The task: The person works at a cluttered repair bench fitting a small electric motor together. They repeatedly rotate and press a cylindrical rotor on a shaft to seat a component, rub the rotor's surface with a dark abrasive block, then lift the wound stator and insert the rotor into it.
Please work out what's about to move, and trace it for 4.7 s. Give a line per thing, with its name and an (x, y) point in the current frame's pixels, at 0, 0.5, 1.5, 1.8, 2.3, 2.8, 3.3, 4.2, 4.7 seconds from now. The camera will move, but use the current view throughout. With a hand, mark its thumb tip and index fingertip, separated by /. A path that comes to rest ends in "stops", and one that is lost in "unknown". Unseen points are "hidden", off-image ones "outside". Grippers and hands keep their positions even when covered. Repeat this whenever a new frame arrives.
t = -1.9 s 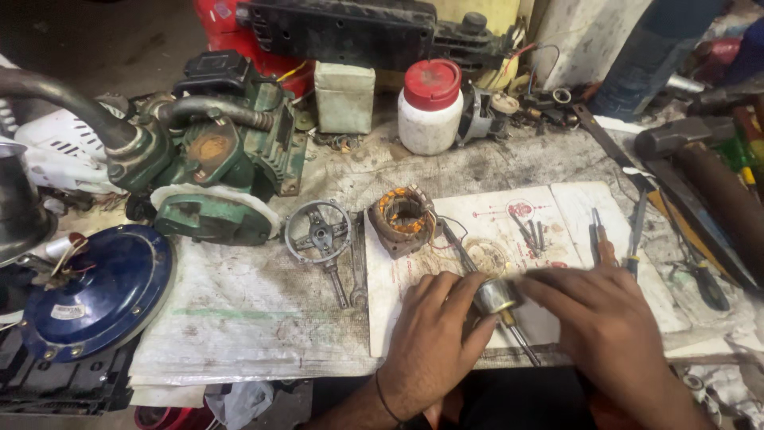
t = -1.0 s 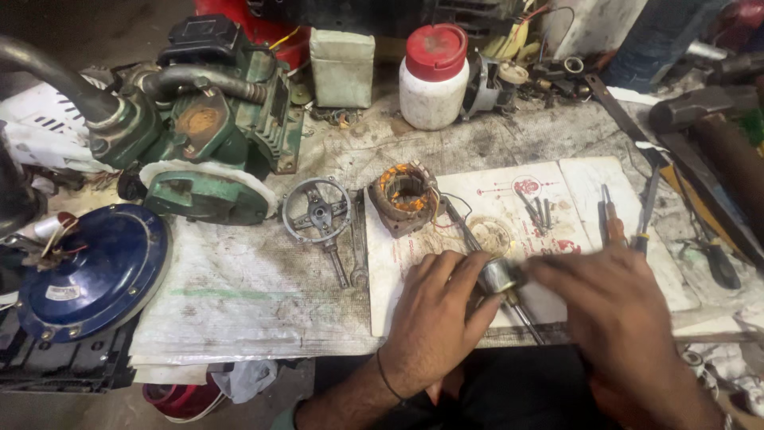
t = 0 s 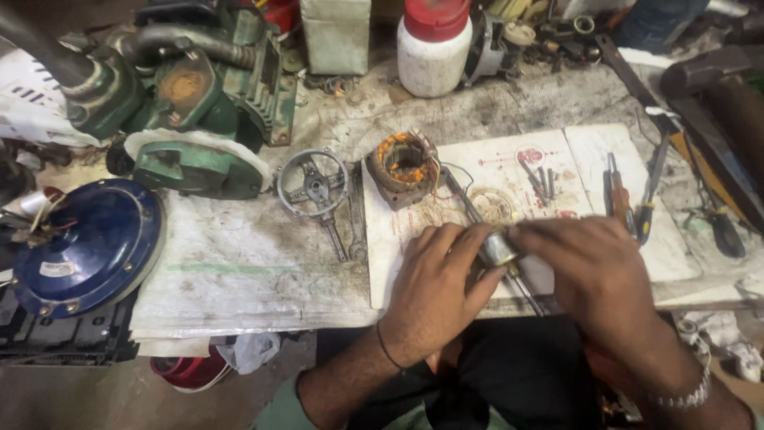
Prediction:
left hand: (499, 275)/(488, 225) (503, 273)/(487, 223) (490, 278)/(492, 225) (477, 276)/(491, 224) (462, 267)/(484, 220) (465, 267)/(488, 219) (463, 268)/(485, 220) stops
right hand: (547, 256)/(517, 235) (563, 270)/(525, 245) (537, 273)/(512, 269) (551, 262)/(521, 256) (544, 271)/(512, 246) (548, 272)/(516, 239) (556, 276)/(519, 242) (515, 290)/(487, 276) (511, 284)/(491, 272)

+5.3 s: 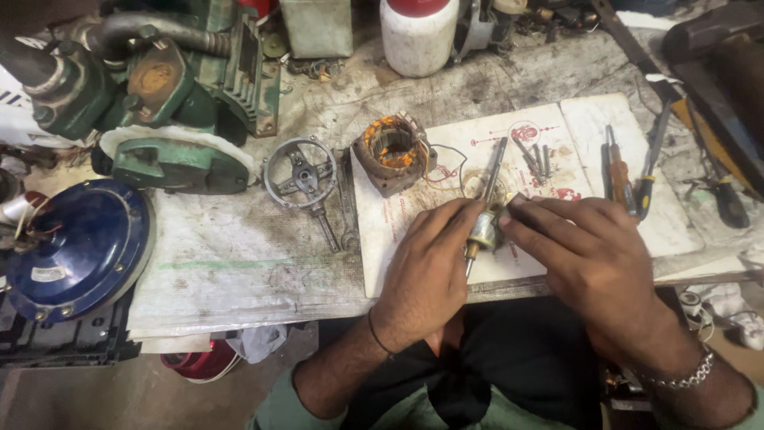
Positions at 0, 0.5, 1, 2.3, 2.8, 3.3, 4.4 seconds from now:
dark abrasive block: (516, 203) (514, 203) (504, 213) (504, 216) (503, 217) (500, 219) (494, 229)
left hand: (455, 251)/(477, 198) (452, 250)/(476, 199) (450, 253)/(472, 197) (463, 258)/(468, 199) (478, 259)/(467, 198) (476, 259)/(467, 199) (469, 264)/(469, 200)
right hand: (538, 259)/(507, 224) (535, 251)/(507, 224) (541, 257)/(502, 230) (529, 253)/(496, 229) (532, 254)/(496, 230) (529, 258)/(496, 230) (518, 271)/(484, 245)

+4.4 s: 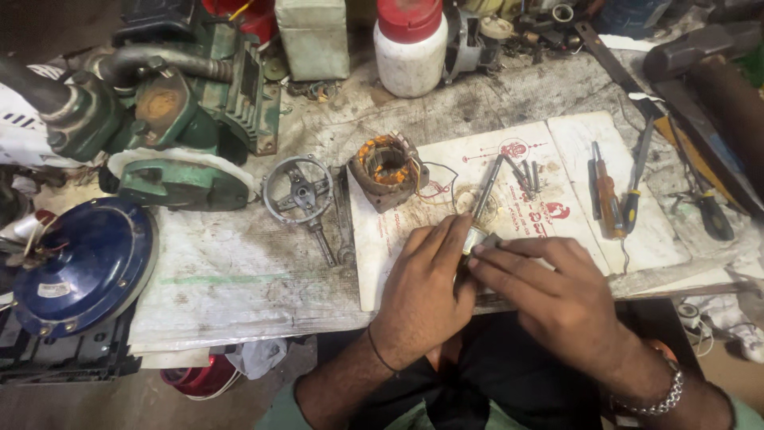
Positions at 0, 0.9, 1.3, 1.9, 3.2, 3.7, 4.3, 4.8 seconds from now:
right hand: (514, 284)/(480, 258) (522, 266)/(485, 241) (505, 285)/(474, 257) (520, 276)/(487, 247) (507, 296)/(472, 269) (500, 295)/(470, 270) (514, 279)/(479, 259) (502, 296)/(474, 269)

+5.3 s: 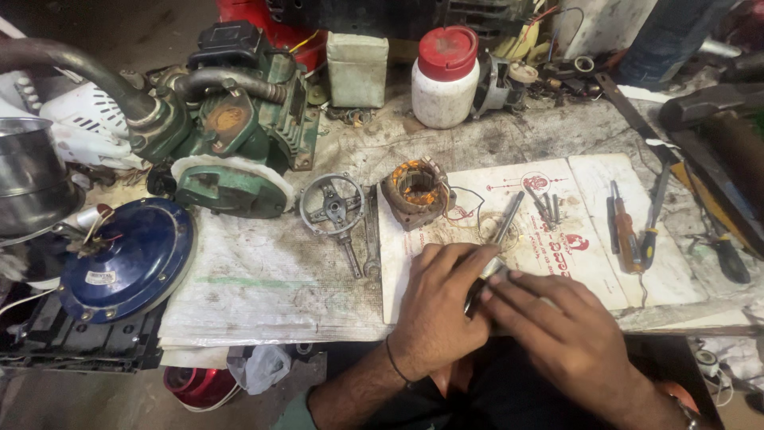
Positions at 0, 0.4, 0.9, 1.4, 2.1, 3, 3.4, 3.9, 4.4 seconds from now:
dark abrasive block: (501, 275) (506, 260) (501, 270) (500, 277) (510, 258) (505, 275) (515, 255) (510, 263) (508, 269)
left hand: (479, 304)/(493, 246) (488, 297)/(483, 238) (478, 304)/(482, 238) (484, 307)/(488, 246) (493, 302)/(491, 242) stops
right hand: (520, 319)/(494, 288) (536, 307)/(503, 272) (532, 317)/(500, 288) (527, 318)/(498, 290) (549, 302)/(512, 262) (522, 317)/(496, 289) (539, 298)/(508, 268) (537, 315)/(500, 276) (537, 314)/(498, 283)

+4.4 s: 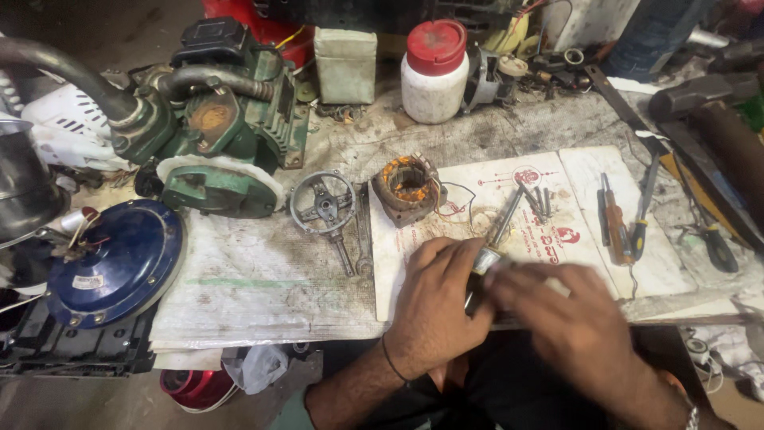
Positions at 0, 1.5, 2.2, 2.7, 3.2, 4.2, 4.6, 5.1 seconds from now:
dark abrasive block: (501, 264) (505, 262) (503, 254) (499, 265) (498, 272) (506, 271) (516, 254) (516, 251)
left hand: (486, 300)/(479, 239) (496, 301)/(483, 240) (486, 295)/(481, 236) (477, 294)/(478, 237) (481, 298)/(479, 238) (494, 312)/(493, 246) (501, 307)/(487, 234) (500, 307)/(485, 232)
right hand: (531, 307)/(492, 278) (528, 298)/(499, 271) (532, 296)/(498, 265) (527, 302)/(490, 278) (513, 309)/(489, 288) (522, 306)/(497, 282) (536, 291)/(507, 266) (536, 294)/(504, 265)

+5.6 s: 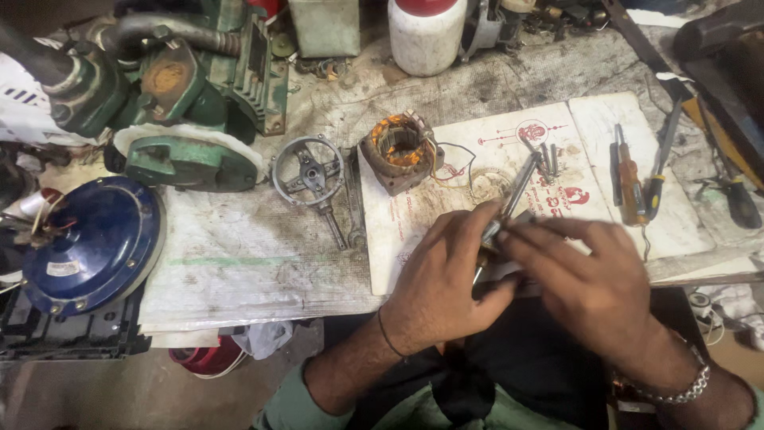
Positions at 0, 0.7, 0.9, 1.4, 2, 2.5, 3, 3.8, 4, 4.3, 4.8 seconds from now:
metal rotor on a shaft: (493, 234) (496, 232) (496, 232) (499, 239) (487, 232) (488, 231) (487, 229) (490, 227) (491, 225) (481, 224) (489, 224)
dark abrasive block: (519, 221) (517, 226) (511, 232) (526, 204) (509, 224) (507, 226) (506, 226) (513, 214) (503, 228) (502, 225) (500, 232)
left hand: (508, 283)/(494, 197) (506, 285)/(495, 197) (500, 288)/(491, 197) (509, 276)/(489, 195) (488, 268)/(484, 205) (485, 269)/(485, 209) (484, 268)/(485, 207) (492, 257)/(495, 205) (487, 267)/(491, 209) (477, 256)/(476, 199) (484, 266)/(482, 202)
right hand: (529, 270)/(503, 239) (534, 277)/(506, 243) (525, 279)/(500, 254) (571, 224)/(534, 203) (523, 264)/(495, 246) (529, 267)/(494, 241) (529, 268)/(494, 243) (536, 252)/(506, 227) (528, 267)/(495, 246) (532, 263)/(496, 235) (515, 279)/(492, 255)

